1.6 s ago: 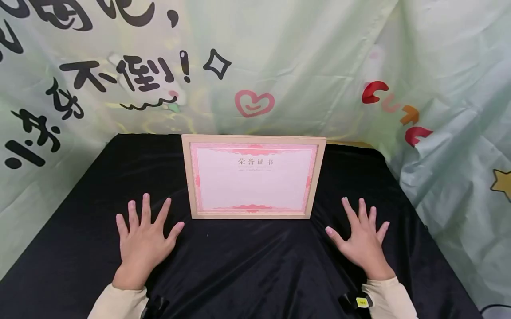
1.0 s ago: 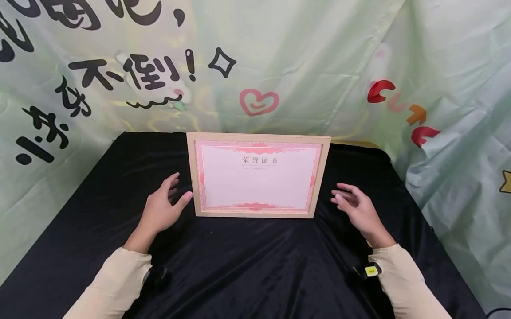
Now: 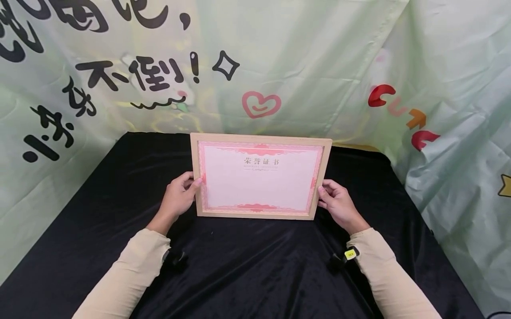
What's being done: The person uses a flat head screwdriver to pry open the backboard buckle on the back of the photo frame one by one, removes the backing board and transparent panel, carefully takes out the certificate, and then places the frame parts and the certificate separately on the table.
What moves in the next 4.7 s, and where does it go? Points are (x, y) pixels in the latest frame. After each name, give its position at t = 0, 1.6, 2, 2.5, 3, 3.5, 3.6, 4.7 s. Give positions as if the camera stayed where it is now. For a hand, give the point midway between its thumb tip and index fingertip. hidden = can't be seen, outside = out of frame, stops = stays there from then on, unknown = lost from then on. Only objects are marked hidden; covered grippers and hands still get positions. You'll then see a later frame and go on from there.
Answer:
wooden photo frame with certificate: (260, 177) (305, 145) (302, 136) (272, 170) (268, 185) (256, 191) (257, 193) (258, 197)
left hand: (205, 178) (254, 182) (260, 167) (237, 169) (222, 188) (214, 195) (214, 198) (209, 205)

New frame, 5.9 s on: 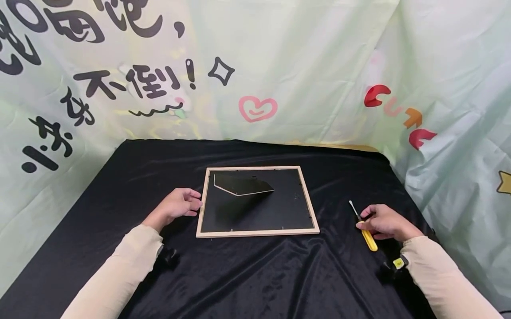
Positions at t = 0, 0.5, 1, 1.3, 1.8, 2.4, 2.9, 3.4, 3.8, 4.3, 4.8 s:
yellow-handled screwdriver: (364, 228) (355, 214) (334, 199) (321, 189) (302, 181) (293, 172) (289, 171) (287, 169) (283, 168) stops
left hand: (204, 203) (209, 205) (211, 206) (210, 208) (210, 209) (209, 204) (211, 201) (211, 202) (215, 205) stops
right hand: (365, 224) (355, 212) (337, 195) (323, 187) (303, 179) (296, 175) (293, 176) (291, 174) stops

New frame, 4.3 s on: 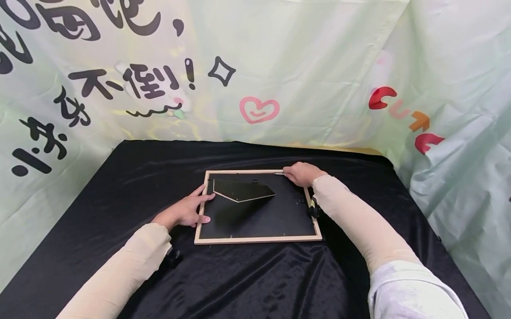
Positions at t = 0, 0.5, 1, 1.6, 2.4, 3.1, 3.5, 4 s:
yellow-handled screwdriver: (287, 174) (286, 169) (286, 173) (286, 173) (294, 177) (278, 181) (266, 180) (250, 176)
right hand: (292, 177) (293, 174) (294, 176) (294, 177) (287, 173) (270, 178) (260, 178) (254, 178)

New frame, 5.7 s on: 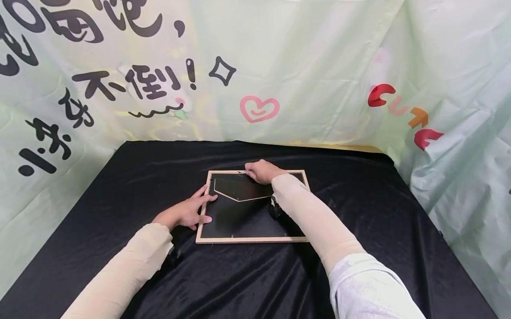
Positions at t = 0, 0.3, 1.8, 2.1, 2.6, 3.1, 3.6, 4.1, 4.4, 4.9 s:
yellow-handled screwdriver: (246, 173) (247, 172) (316, 197) (322, 195) (320, 204) (325, 210) (325, 209) (326, 212) stops
right hand: (253, 175) (254, 175) (308, 187) (316, 187) (315, 196) stops

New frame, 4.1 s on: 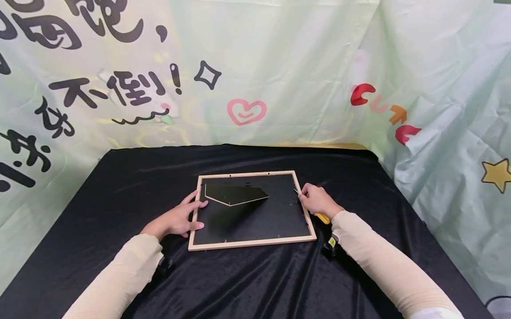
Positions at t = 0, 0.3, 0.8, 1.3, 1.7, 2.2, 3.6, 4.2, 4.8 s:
yellow-handled screwdriver: (315, 210) (316, 212) (316, 213) (316, 211) (316, 209) (305, 197) (314, 206) (315, 200) (323, 217)
right hand: (306, 197) (306, 196) (306, 195) (305, 192) (303, 192) (304, 191) (304, 190) (308, 194) (313, 210)

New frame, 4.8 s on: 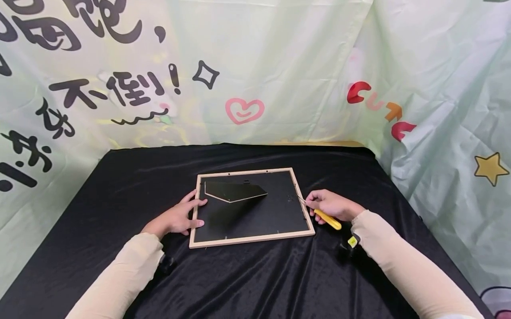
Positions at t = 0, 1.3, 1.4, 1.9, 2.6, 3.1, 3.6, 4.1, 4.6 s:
yellow-handled screwdriver: (321, 214) (324, 242) (324, 243) (322, 245) (321, 244) (322, 245) (325, 230) (302, 218) (289, 227)
right hand: (311, 207) (312, 225) (312, 225) (313, 226) (312, 224) (314, 223) (315, 217) (302, 221) (294, 229)

